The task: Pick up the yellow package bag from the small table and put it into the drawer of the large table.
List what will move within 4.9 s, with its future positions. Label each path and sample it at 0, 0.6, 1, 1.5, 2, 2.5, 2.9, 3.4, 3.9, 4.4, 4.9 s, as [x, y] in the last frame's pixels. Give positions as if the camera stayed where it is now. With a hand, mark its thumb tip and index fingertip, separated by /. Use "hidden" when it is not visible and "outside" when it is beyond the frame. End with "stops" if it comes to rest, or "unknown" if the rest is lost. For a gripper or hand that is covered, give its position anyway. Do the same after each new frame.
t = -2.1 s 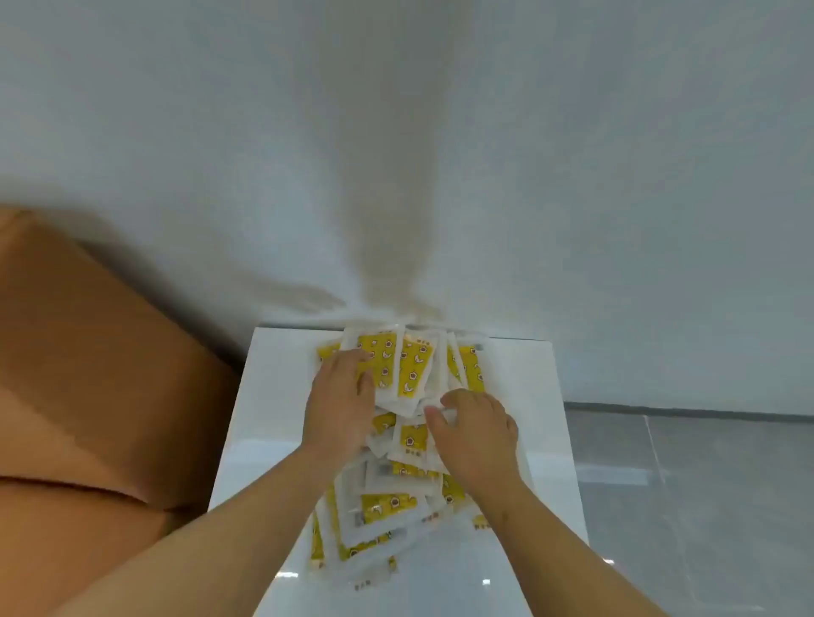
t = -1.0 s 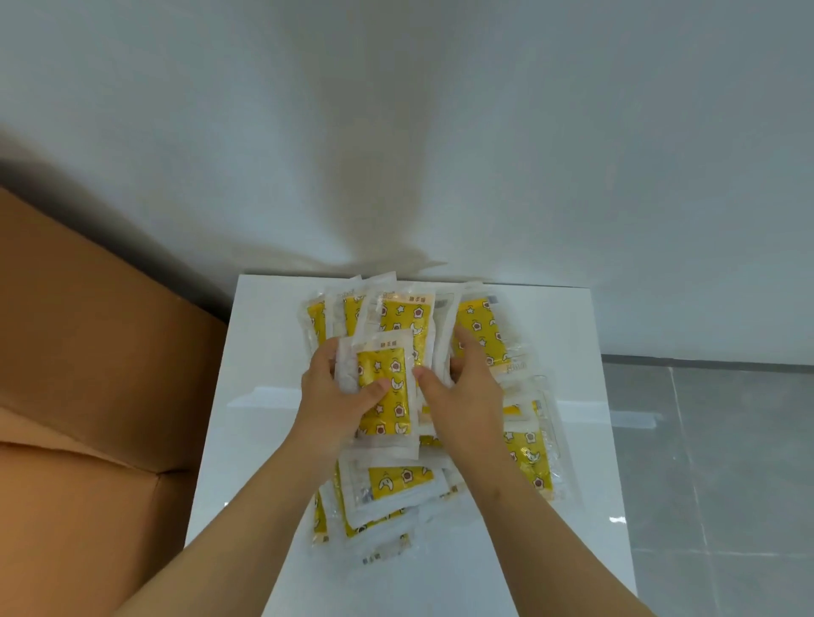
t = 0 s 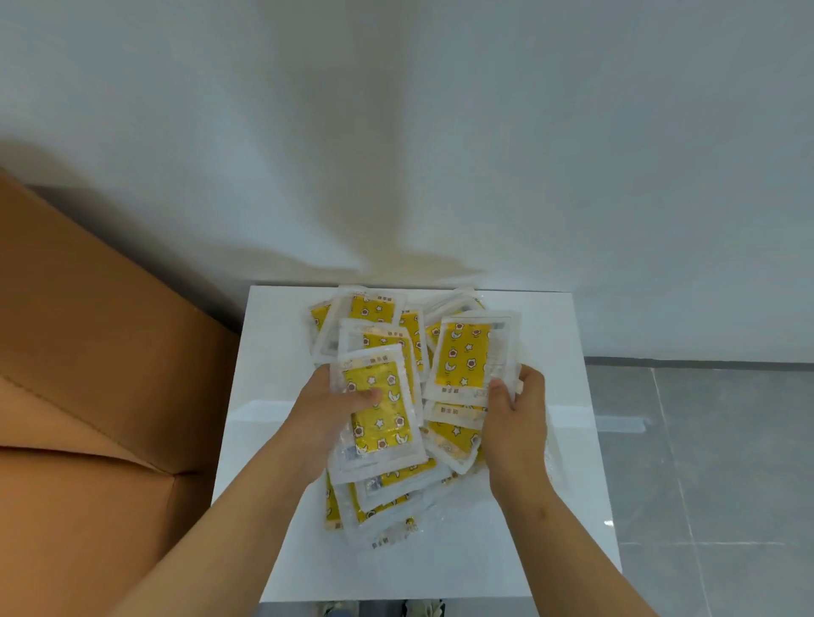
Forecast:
bunch of yellow packets: [422, 392] [444, 471] outside hidden hidden hidden hidden hidden hidden hidden hidden
left hand: [387, 388]/[371, 364] [393, 437]/[400, 424] [330, 580]/[322, 531] unknown
right hand: [502, 372]/[502, 357] [535, 412]/[529, 435] [531, 595]/outside unknown

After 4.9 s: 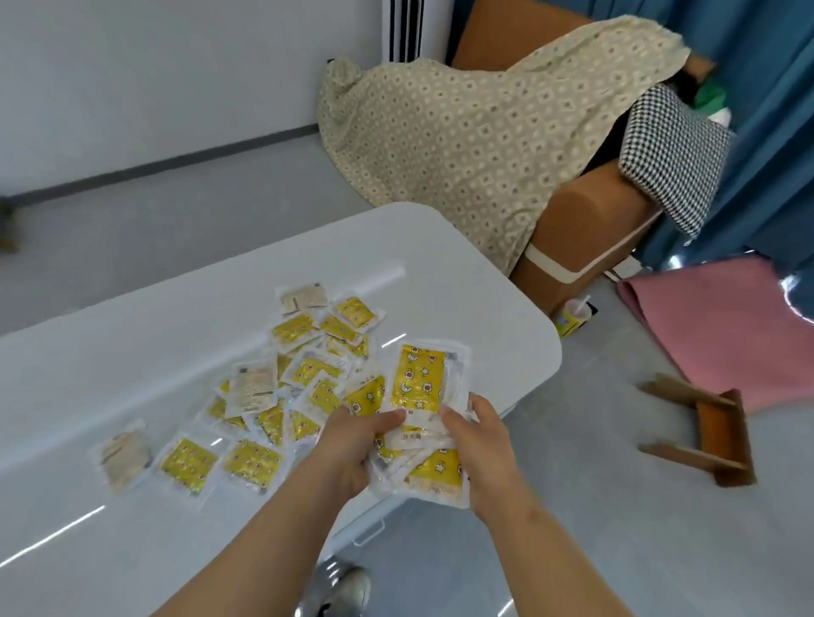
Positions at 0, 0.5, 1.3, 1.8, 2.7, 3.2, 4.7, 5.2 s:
bunch of yellow packets: [411, 417] [442, 498] [403, 507] [407, 519] [442, 524] [444, 510] [452, 521] [444, 525]
wide white table drawer: [362, 522] [362, 522] [349, 524] [365, 543] [386, 563] stops
left hand: [409, 420]/[396, 401] [448, 501]/[437, 476] [393, 493]/[379, 477] [399, 507]/[386, 487] [438, 521]/[427, 505] [427, 516]/[423, 500] [427, 534]/[427, 534] [410, 544]/[380, 538]
right hand: [438, 403]/[443, 390] [453, 474]/[453, 459] [432, 486]/[427, 473] [445, 465]/[445, 478] [442, 486]/[436, 484] [439, 476]/[435, 475] [454, 477]/[450, 474] [457, 489]/[449, 485]

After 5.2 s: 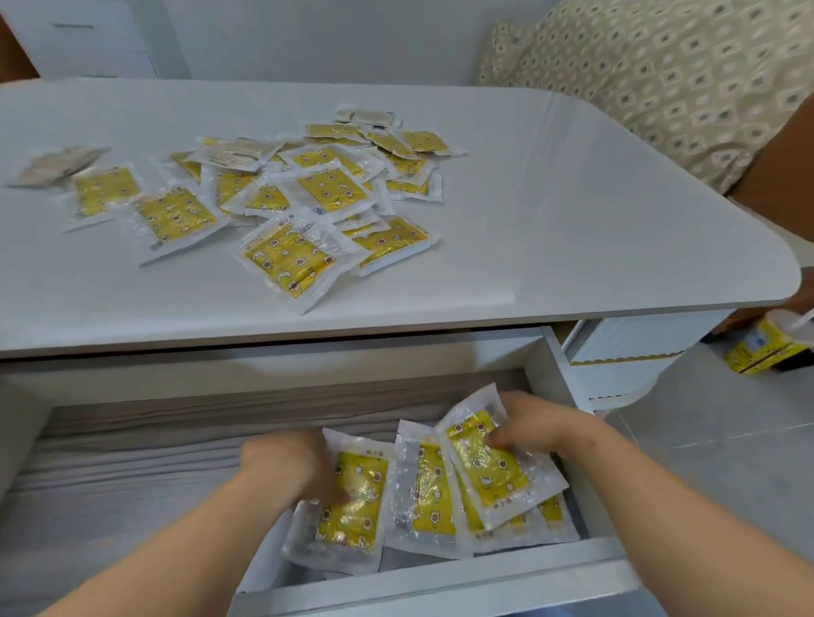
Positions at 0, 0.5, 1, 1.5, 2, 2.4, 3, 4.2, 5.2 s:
bunch of yellow packets: [432, 486] [441, 490] [420, 489] [397, 502] [405, 504] [405, 506] [237, 348] hidden hidden
left hand: [356, 488]/[315, 457] [395, 501]/[412, 426] [331, 497]/[364, 441] [372, 483]/[386, 420] [391, 482]/[400, 418] [384, 461]/[397, 416] outside/[78, 148] unknown
right hand: [484, 441]/[472, 432] [482, 424]/[472, 410] [444, 407]/[436, 408] [408, 460]/[400, 410] [473, 434]/[454, 422] [451, 422]/[444, 401] [174, 147]/[225, 159] unknown

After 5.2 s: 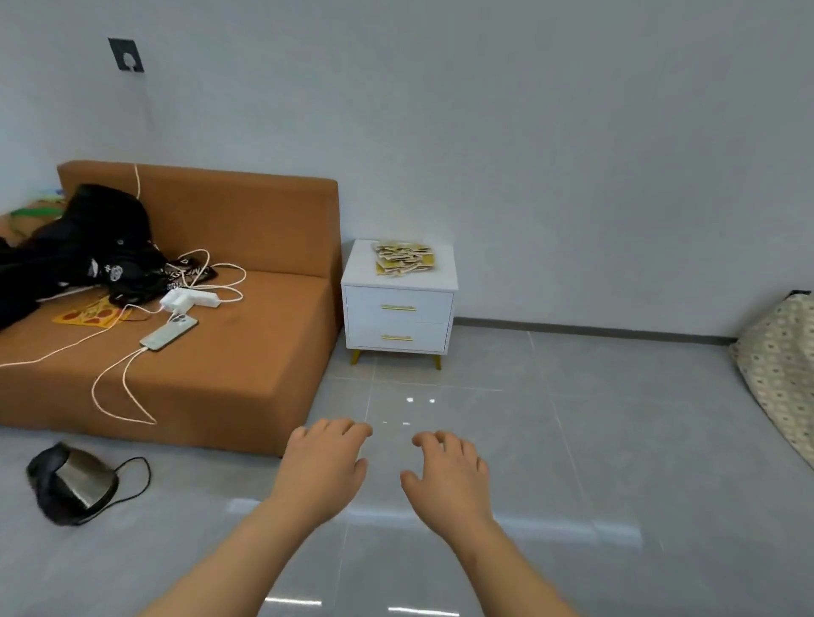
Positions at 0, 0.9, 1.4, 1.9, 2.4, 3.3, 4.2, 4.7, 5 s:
left hand: [369, 452]/[376, 421] [384, 233]/[387, 229] [397, 223]/[396, 225] [405, 235]/[398, 234] [400, 260]/[398, 250] [408, 249]/[391, 246] [386, 244]/[376, 249] [395, 247]/[388, 252] [396, 246]/[392, 248]
right hand: [406, 470]/[412, 434] [393, 235]/[396, 234] [409, 232]/[412, 232] [416, 237]/[432, 238] [412, 248]/[421, 242] [412, 244]/[429, 245] [415, 247]/[422, 251] [415, 251]/[423, 255] [414, 248]/[419, 248]

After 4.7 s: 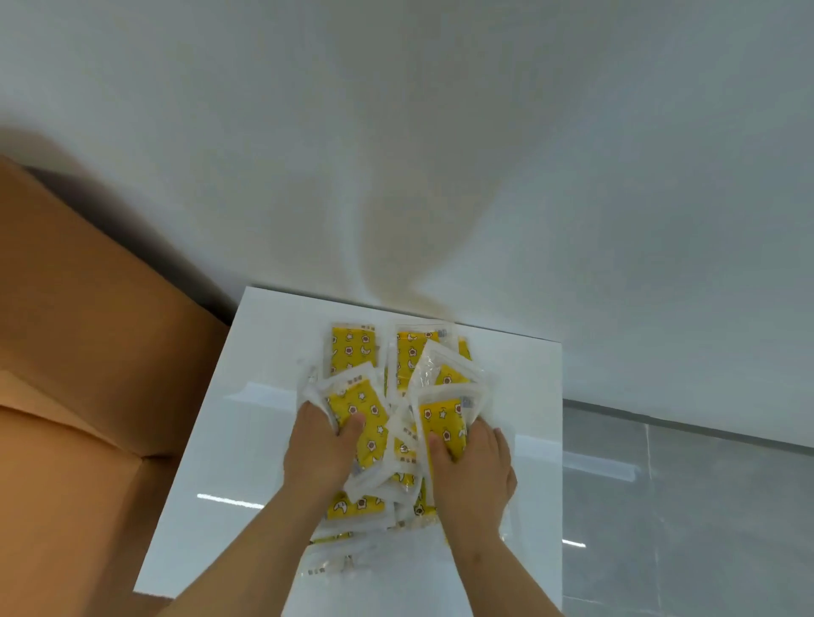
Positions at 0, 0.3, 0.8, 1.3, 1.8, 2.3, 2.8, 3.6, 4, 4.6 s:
bunch of yellow packets: [401, 424] [401, 440] [413, 545] outside hidden hidden hidden hidden hidden hidden
left hand: [360, 408]/[336, 401] [356, 430]/[343, 432] [352, 526]/[332, 501] unknown
right hand: [433, 430]/[459, 423] [426, 455]/[447, 463] [452, 559]/[470, 535] unknown

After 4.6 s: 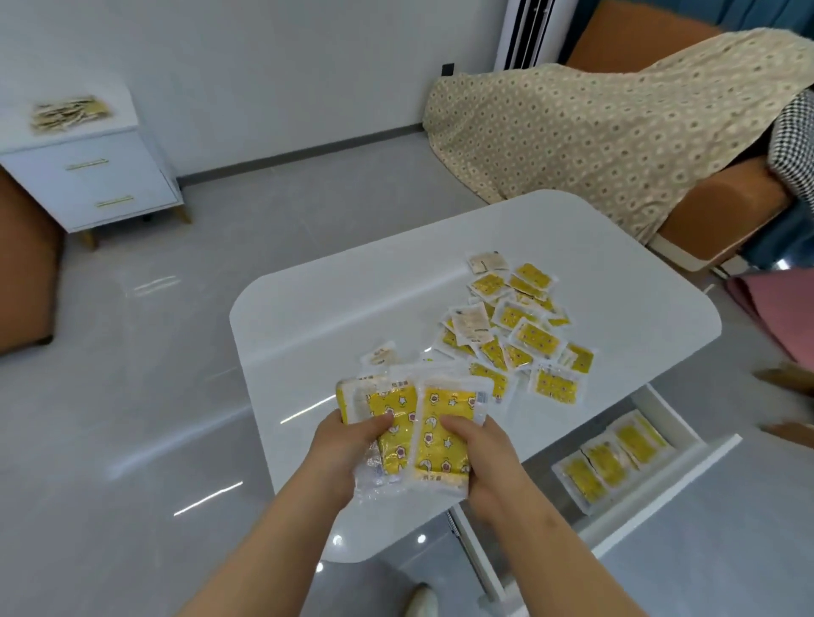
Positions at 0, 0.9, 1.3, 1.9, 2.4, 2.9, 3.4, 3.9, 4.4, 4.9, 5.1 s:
bunch of yellow packets: [415, 430] [608, 500] [543, 511] [519, 521] [529, 509] [534, 517] [536, 515] [537, 515] [538, 516] [541, 518] [549, 519]
left hand: [395, 418]/[384, 408] [588, 511]/[568, 491] [533, 522]/[491, 491] [483, 510]/[473, 508] [515, 520]/[498, 485] [529, 504]/[516, 476] [540, 503]/[524, 469] [535, 502]/[522, 470] [530, 496]/[514, 474] [530, 490]/[516, 465] [533, 490]/[515, 466]
right hand: [432, 422]/[429, 404] [614, 480]/[606, 466] [546, 496]/[541, 488] [525, 502]/[521, 499] [542, 474]/[540, 469] [547, 499]/[543, 491] [552, 487]/[531, 456] [553, 493]/[530, 470] [542, 496]/[526, 468] [533, 490]/[520, 469] [541, 492]/[531, 475]

